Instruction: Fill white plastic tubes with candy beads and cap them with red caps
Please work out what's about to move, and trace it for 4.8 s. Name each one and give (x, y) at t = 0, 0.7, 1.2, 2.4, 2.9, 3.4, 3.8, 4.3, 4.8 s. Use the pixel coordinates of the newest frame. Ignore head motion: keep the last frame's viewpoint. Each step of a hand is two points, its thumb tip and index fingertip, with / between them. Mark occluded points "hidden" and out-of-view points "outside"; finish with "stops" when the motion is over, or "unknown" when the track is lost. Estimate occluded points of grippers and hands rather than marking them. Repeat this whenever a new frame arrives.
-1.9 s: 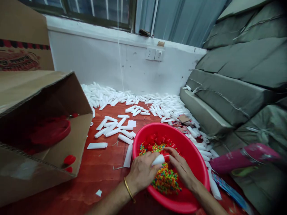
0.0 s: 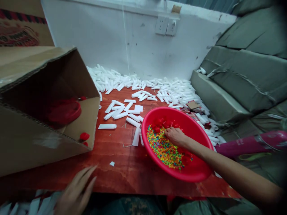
white plastic tube: (108, 126) (114, 126) (157, 138) (160, 146) hidden hidden hidden hidden hidden
red cap: hidden (164, 151) (171, 139) (170, 142) hidden hidden hidden hidden hidden
white plastic tube: (136, 136) (136, 136) (136, 136) (136, 136) (136, 136) (136, 136) (138, 131) (133, 132) (159, 143)
red cap: hidden hidden hidden hidden hidden hidden hidden (161, 146) (170, 142)
left hand: (92, 182)/(97, 168) (112, 127)/(112, 129) (155, 144)/(156, 138) (165, 152)/(162, 141) unknown
right hand: (170, 134)/(167, 135) (169, 158)/(164, 157) (172, 146)/(170, 138) (167, 144)/(169, 149) (181, 141)/(182, 140) (167, 145)/(170, 145) (172, 149)/(169, 150) (162, 153)/(160, 151) (169, 144)/(166, 137)

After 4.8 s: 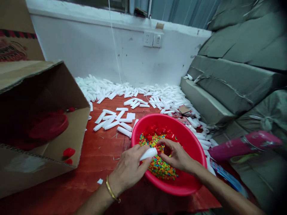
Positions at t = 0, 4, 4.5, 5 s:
white plastic tube: hidden (107, 182) (107, 182) (110, 174)
white plastic tube: hidden (109, 150) (107, 150) (103, 151)
left hand: (149, 158)/(152, 148) (118, 124)/(113, 123) (118, 134)/(114, 128) (108, 177)/(109, 169)

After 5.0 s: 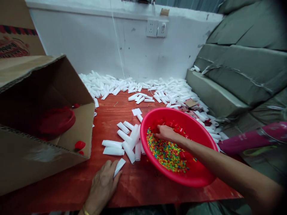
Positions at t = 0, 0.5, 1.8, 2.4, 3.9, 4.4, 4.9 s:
white plastic tube: (119, 167) (114, 163) (136, 158) (155, 148) (163, 147) hidden hidden
red cap: hidden (164, 147) (164, 146) (171, 146) (167, 145) hidden hidden
left hand: (118, 170)/(118, 163) (116, 163)/(117, 159) (141, 162)/(141, 150) (159, 153)/(161, 148) (165, 154)/(161, 146) unknown
right hand: (157, 134)/(158, 132) (166, 154)/(161, 149) (162, 154)/(157, 148) (171, 152)/(165, 143) (166, 140)/(168, 149) (187, 151)/(182, 152) (177, 150)/(175, 151)

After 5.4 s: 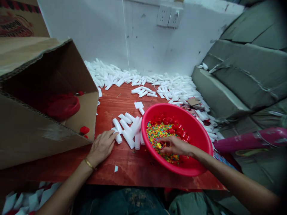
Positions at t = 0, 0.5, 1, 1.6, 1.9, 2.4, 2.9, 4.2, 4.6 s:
white plastic tube: (117, 136) (134, 132) (137, 142) (148, 140) (147, 138) (150, 138) (158, 140) (161, 154) (154, 157)
red cap: (159, 145) (162, 141) (165, 136) (163, 135) (159, 139) (163, 137) (168, 136) (169, 153) (164, 154)
left hand: (114, 140)/(120, 135) (136, 142)/(136, 133) (141, 148)/(143, 136) (149, 144)/(153, 134) (149, 141)/(153, 133) (152, 141)/(155, 134) (160, 143)/(162, 139) (161, 156)/(164, 149) (163, 163)/(161, 159)

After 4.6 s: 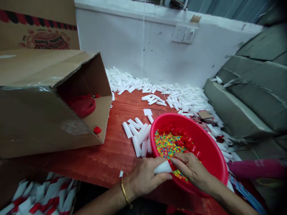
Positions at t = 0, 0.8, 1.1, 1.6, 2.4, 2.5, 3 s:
white plastic tube: (137, 146) (137, 146) (137, 146) (136, 141) (155, 142) (156, 143) (163, 143)
red cap: hidden hidden hidden hidden (163, 140) (162, 140) (170, 142)
right hand: (170, 158)/(180, 170) (166, 137)/(164, 134) (169, 143)/(166, 138) (167, 138)/(166, 135) (164, 143)/(162, 139) (164, 144)/(161, 141) (168, 146)/(165, 140)

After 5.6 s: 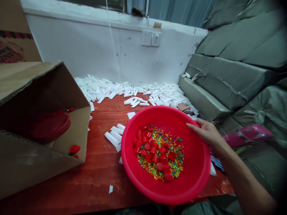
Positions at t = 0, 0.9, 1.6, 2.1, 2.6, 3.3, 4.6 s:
red plastic basin: (166, 155) (169, 149) stops
white plastic tube: hidden (125, 154) (125, 154) (125, 154) (129, 147) (147, 145) (157, 152)
red cap: hidden hidden hidden hidden (156, 150) (164, 143) (165, 150)
right hand: (186, 122)/(186, 124) (155, 168)/(144, 159) (147, 149)/(152, 149) (157, 150)/(155, 147) (156, 158)/(152, 153) (161, 149)/(159, 141) (163, 147)/(168, 154)

